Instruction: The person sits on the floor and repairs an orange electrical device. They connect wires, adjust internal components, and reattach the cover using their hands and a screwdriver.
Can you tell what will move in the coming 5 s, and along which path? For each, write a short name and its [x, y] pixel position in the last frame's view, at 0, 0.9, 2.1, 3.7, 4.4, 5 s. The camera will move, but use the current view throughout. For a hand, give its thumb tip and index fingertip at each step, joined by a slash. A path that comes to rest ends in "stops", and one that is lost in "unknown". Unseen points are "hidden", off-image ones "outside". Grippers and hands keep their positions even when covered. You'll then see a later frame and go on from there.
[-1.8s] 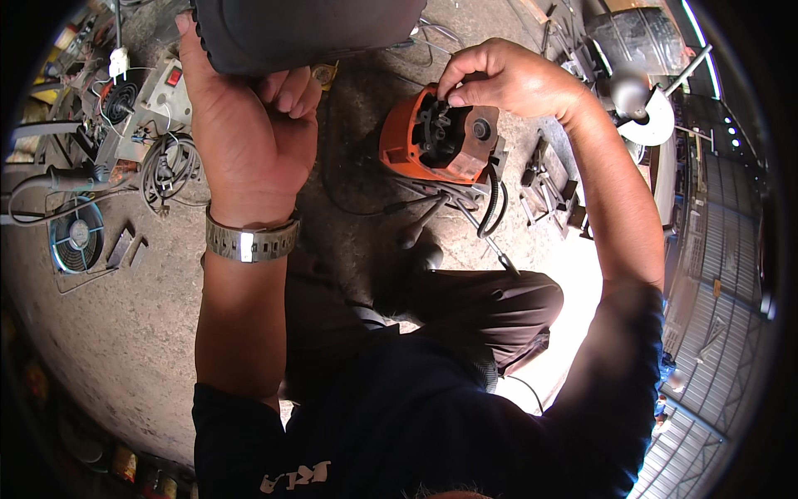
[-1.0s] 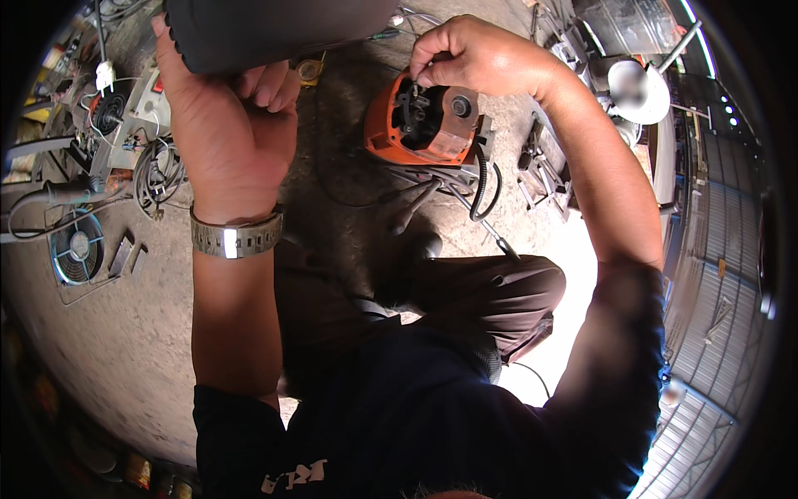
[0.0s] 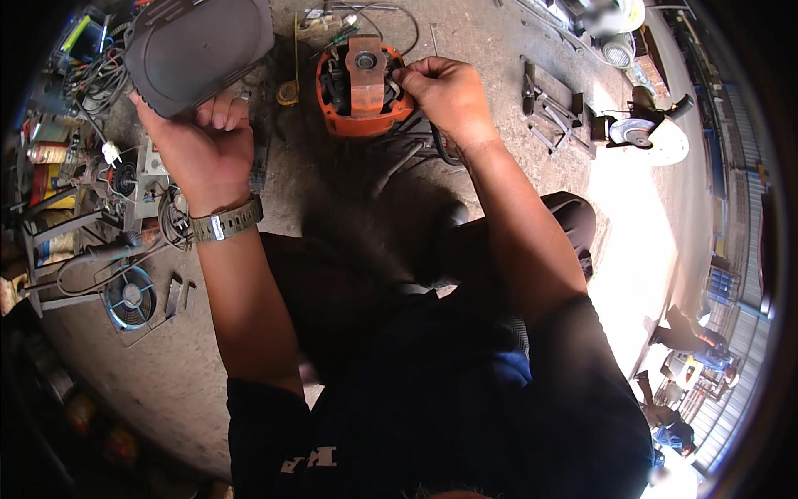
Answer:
dark gray plastic motor cover: [199, 47] [189, 54] [395, 51] [361, 81] [365, 72] [365, 72]
small thin screwdriver: [436, 52] [427, 65] [471, 30] hidden hidden [372, 142]
left hand: [144, 93]/[192, 82] [137, 96]/[189, 82] [289, 62]/[324, 103] [319, 63]/[328, 79] [294, 119]/[305, 107] [363, 163]/[369, 156]
right hand: [397, 78]/[402, 81] [389, 95]/[391, 89] [447, 30]/[422, 40] [386, 35]/[383, 46] [484, 150]/[474, 111] [405, 160]/[398, 148]

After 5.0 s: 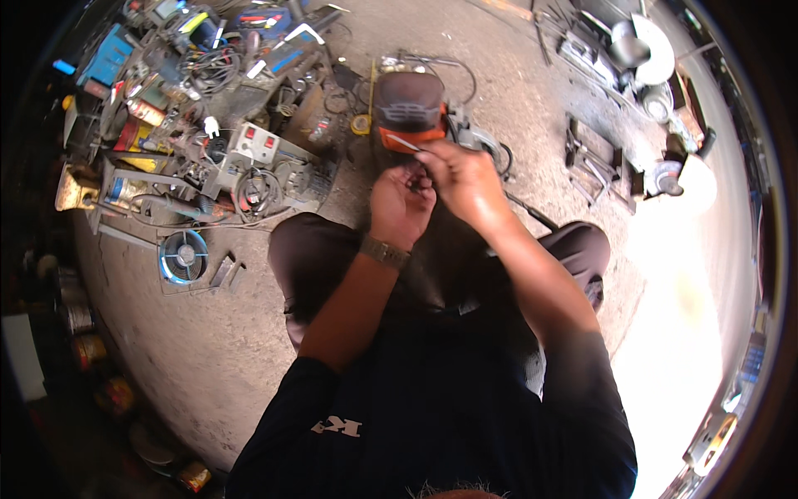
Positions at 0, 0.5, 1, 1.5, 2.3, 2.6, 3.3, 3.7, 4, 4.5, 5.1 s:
small thin screwdriver: [409, 145] [436, 153] [435, 158] [435, 162] [457, 174] [487, 181] [486, 178] [493, 191] [501, 185] [502, 153] [479, 98]
left hand: [406, 171]/[411, 165] [387, 132]/[397, 131] [393, 139]/[400, 142] [390, 140]/[401, 145] [418, 145]/[431, 149] [430, 131]/[443, 136] [442, 135]/[452, 137] [448, 141]/[455, 150] [452, 150]/[457, 150] [451, 148]/[454, 138] [437, 142]/[444, 134]
right hand: [431, 160]/[427, 152] [440, 154]/[427, 142] [441, 164]/[429, 153] [438, 169]/[428, 160] [454, 176]/[448, 170] [473, 186]/[473, 170] [467, 165]/[466, 161] [470, 175]/[467, 166] [476, 171]/[472, 165] [473, 145]/[472, 142] [453, 111]/[457, 109]

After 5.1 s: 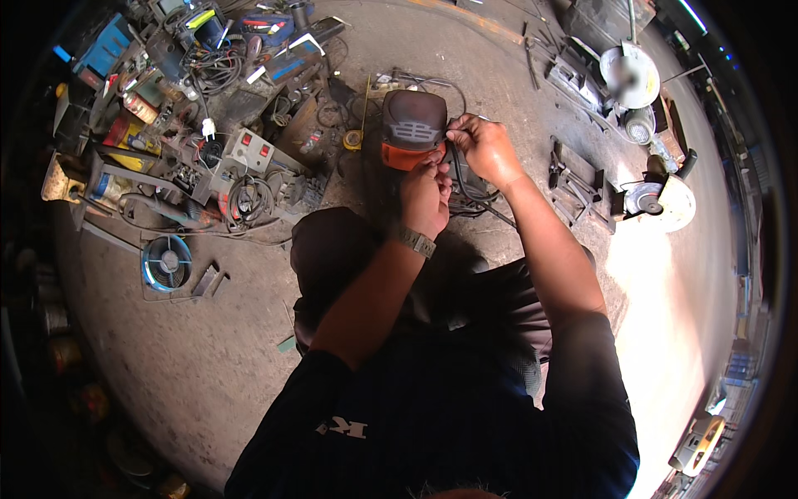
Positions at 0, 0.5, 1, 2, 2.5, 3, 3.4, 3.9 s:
left hand: [432, 160]/[439, 153] [446, 128]/[443, 117] [449, 123]/[448, 118] [443, 125]/[441, 125] stops
right hand: [450, 131]/[453, 129] [439, 130]/[448, 127] [459, 116]/[456, 99] [444, 113]/[454, 110] [440, 120]/[445, 112] [448, 123]/[462, 120] [439, 99]/[450, 102] [445, 113]/[458, 106]

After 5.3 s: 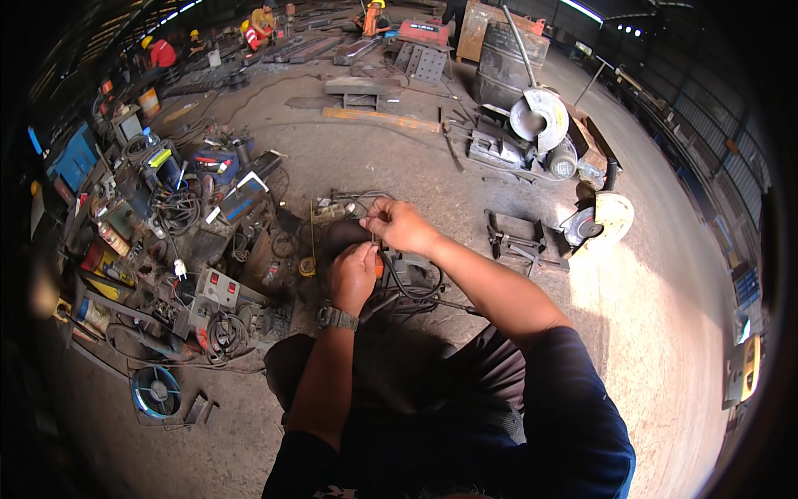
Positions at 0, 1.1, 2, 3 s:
right hand: [362, 222]/[374, 228] [369, 211]/[374, 226] [373, 223]/[382, 231] [379, 245]/[379, 238]

